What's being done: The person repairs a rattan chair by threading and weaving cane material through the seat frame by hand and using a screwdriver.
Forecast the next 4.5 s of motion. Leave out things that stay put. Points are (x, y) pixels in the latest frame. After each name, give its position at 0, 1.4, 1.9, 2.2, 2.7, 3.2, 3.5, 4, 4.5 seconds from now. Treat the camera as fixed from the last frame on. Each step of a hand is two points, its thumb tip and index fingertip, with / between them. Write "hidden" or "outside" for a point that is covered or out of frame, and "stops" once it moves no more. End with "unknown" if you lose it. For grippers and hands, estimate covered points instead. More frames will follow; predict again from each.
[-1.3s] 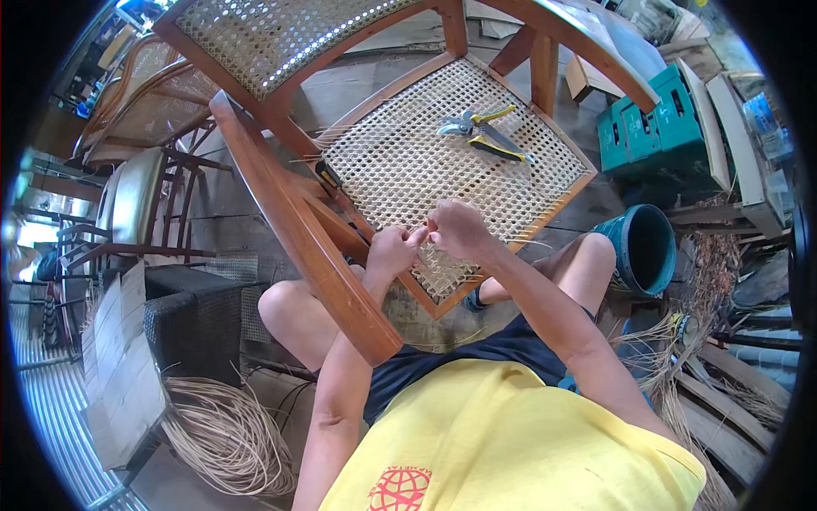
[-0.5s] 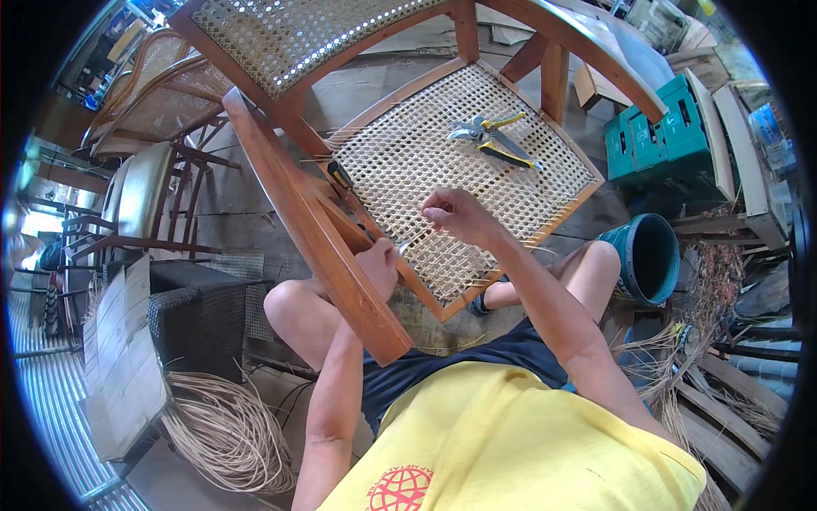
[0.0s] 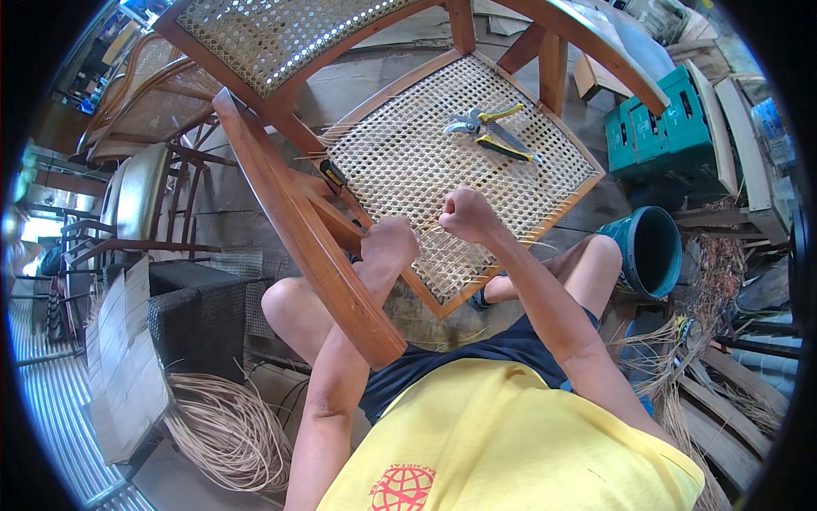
thin cane strand: (430, 224) (420, 224) (415, 228) (412, 229) (374, 230) (407, 225) (410, 223) (401, 230) (374, 223)
left hand: (408, 234)/(400, 236) (396, 242)/(390, 246) (398, 235)/(391, 242) (405, 236)/(393, 241) (293, 289)/(296, 298) (387, 238)/(377, 244) (378, 238)/(376, 243) (394, 235)/(383, 245) (303, 288)/(304, 292)
right hand: (443, 218)/(449, 219) (422, 214)/(433, 214) (414, 224)/(429, 220) (416, 228)/(425, 224) (420, 228)/(414, 221) (412, 214)/(418, 213) (418, 216)/(425, 216) (409, 225)/(411, 223) (401, 227)/(397, 217)

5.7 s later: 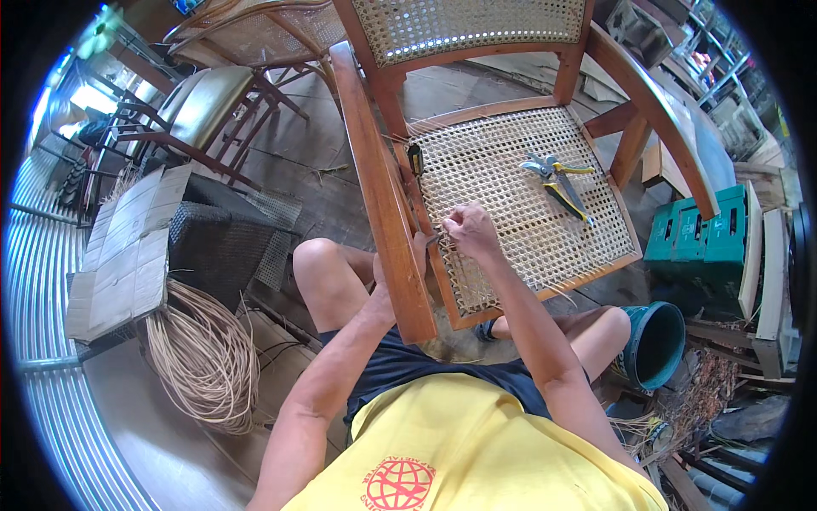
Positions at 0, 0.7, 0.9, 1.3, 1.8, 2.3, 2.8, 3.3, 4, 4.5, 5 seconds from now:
yellow and green pruning shears: (557, 178) (557, 178) (557, 178) (557, 178) (557, 178) (557, 178) (557, 178) (557, 178) (554, 178) (482, 274) (442, 255)
thin cane strand: (442, 231) (443, 230) (443, 231) (433, 228) (434, 231) (432, 232) (419, 228) (421, 212) (418, 217) (417, 216) hidden
left hand: (422, 245)/(420, 242) (417, 232)/(413, 232) (427, 230)/(421, 234) (415, 238)/(412, 239) (428, 237)/(416, 242) (426, 239)/(412, 243) (389, 279)/(390, 272) (390, 260)/(390, 261) (404, 185)/(402, 179) (381, 183)/(391, 184) unknown
right hand: (445, 221)/(452, 223) (453, 223)/(457, 225) (454, 224)/(458, 225) (437, 224)/(445, 224) (445, 225)/(444, 225) (444, 227)/(444, 226) (424, 228)/(423, 224) (426, 209)/(437, 195) (568, 215)/(564, 170) (495, 295)/(471, 297) (442, 265)/(432, 271)

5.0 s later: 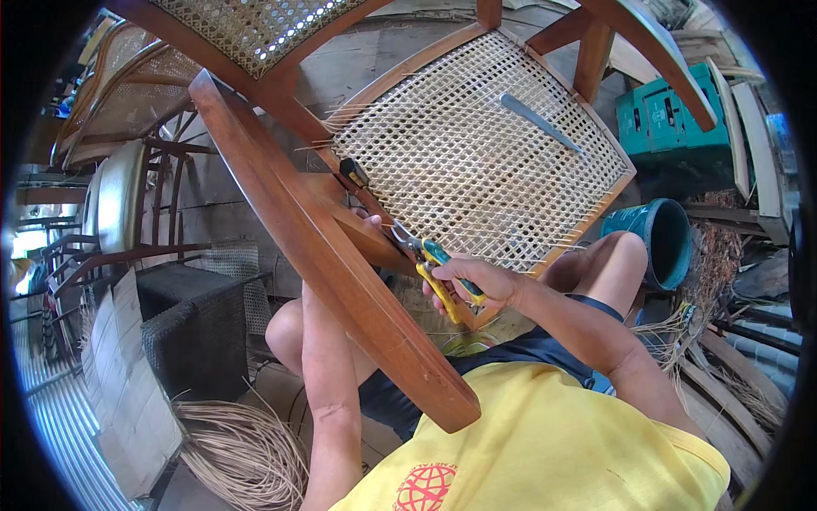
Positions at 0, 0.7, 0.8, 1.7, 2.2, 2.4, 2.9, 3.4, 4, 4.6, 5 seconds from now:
yellow and green pruning shears: (431, 264) (421, 261) (422, 260) (488, 144) stops
right hand: (434, 271)/(424, 276) (421, 271)/(417, 272) (422, 271)/(420, 273) (404, 239)/(404, 225) (407, 233)/(413, 230) (412, 230)/(417, 231) (405, 226)/(407, 219) (405, 228)/(407, 223) (399, 232)/(404, 229) (394, 234)/(403, 224) (404, 236)/(406, 225)

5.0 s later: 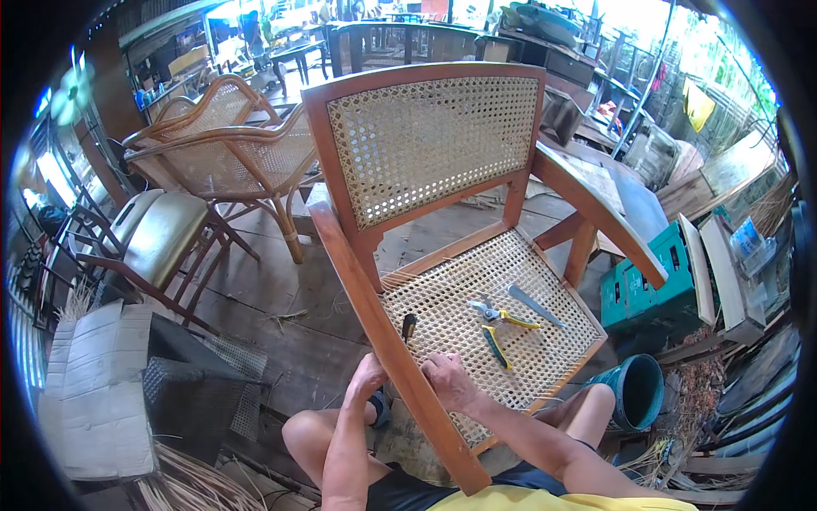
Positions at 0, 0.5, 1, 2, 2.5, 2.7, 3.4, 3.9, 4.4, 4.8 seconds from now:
wooden armchair with cane seat: (477, 322) (477, 322) (477, 322) (477, 322) (477, 322) (477, 322) (499, 335) (496, 335) (488, 331) (488, 331)
thin cane strand: hidden hidden hidden hidden hidden hidden hidden (567, 399) (591, 396) (591, 396)
small metal weaving tool: hidden hidden hidden hidden hidden hidden (439, 448) (449, 401) hidden hidden
left hand: (401, 364)/(399, 357) (399, 363)/(397, 361) (400, 363)/(397, 358) (402, 363)/(404, 371) (399, 356)/(406, 367) (395, 361)/(401, 367) (450, 444)/(449, 441) (444, 408)/(437, 384) (449, 424)/(444, 407) (467, 414)/(462, 404)
right hand: (421, 382)/(424, 374) (421, 380)/(423, 373) (427, 384)/(423, 374) (422, 374)/(420, 371) (420, 368)/(413, 349) (419, 365)/(415, 344) (535, 403)/(539, 405) (536, 395)/(542, 400) (618, 365)/(630, 354) (474, 351)/(495, 307)

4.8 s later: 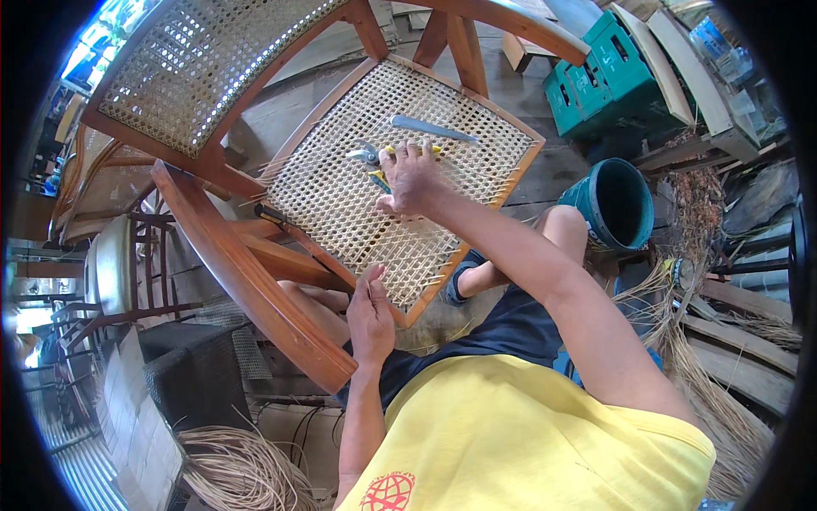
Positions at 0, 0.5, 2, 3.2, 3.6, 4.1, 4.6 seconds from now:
yellow and green pruning shears: (383, 162) (506, 159) (487, 275) (436, 156) stops
thin cane strand: (509, 224) (509, 224) (547, 212) (427, 291) (466, 236) (510, 251) (548, 297)
small metal weaving tool: hidden hidden hidden (364, 315) (324, 270) (367, 271) (419, 271)
left hand: (376, 281)/(377, 270) (449, 217)/(446, 214) (514, 238)/(504, 225) (383, 310)/(381, 308) (341, 261)/(334, 267) (411, 265)/(402, 270) (452, 282)/(449, 285)
right hand: (377, 205)/(383, 150) (500, 186)/(496, 158) (475, 284)/(482, 285) (444, 290)/(441, 281) (478, 232)/(486, 231) (589, 243)/(600, 239) (467, 286)/(467, 283)

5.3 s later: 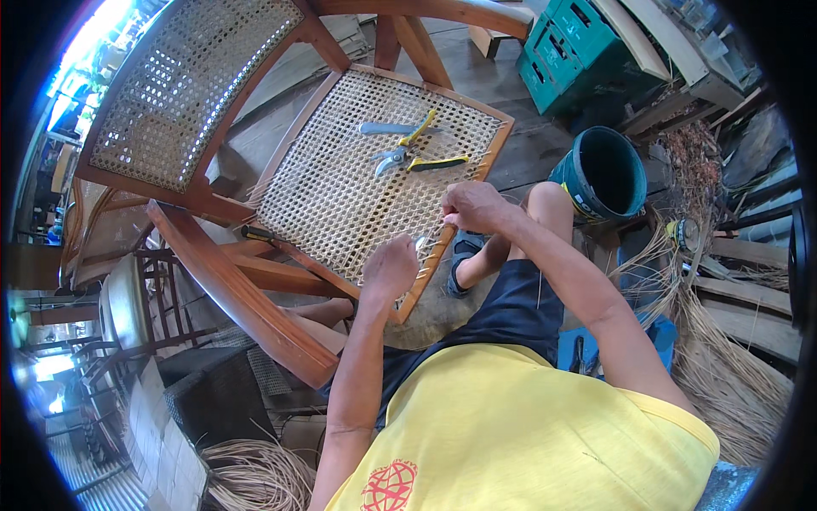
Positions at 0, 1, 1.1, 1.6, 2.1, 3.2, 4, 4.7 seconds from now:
thin cane strand: (534, 262) (538, 273) (538, 273) (539, 275) (538, 277) (381, 242) (506, 201) (502, 202)
left hand: (410, 243)/(405, 249) (422, 245)/(415, 248) (422, 245)/(415, 248) (421, 246)/(409, 250) (420, 245)/(407, 245) (342, 256)/(329, 271) (408, 244)/(402, 247) (382, 250)/(374, 266)
right hand: (449, 221)/(451, 217) (440, 217)/(439, 215) (438, 217)/(436, 215) (435, 225)/(433, 220) (443, 223)/(438, 223) (413, 207)/(409, 181) (438, 214)/(445, 213) (435, 232)/(434, 231)

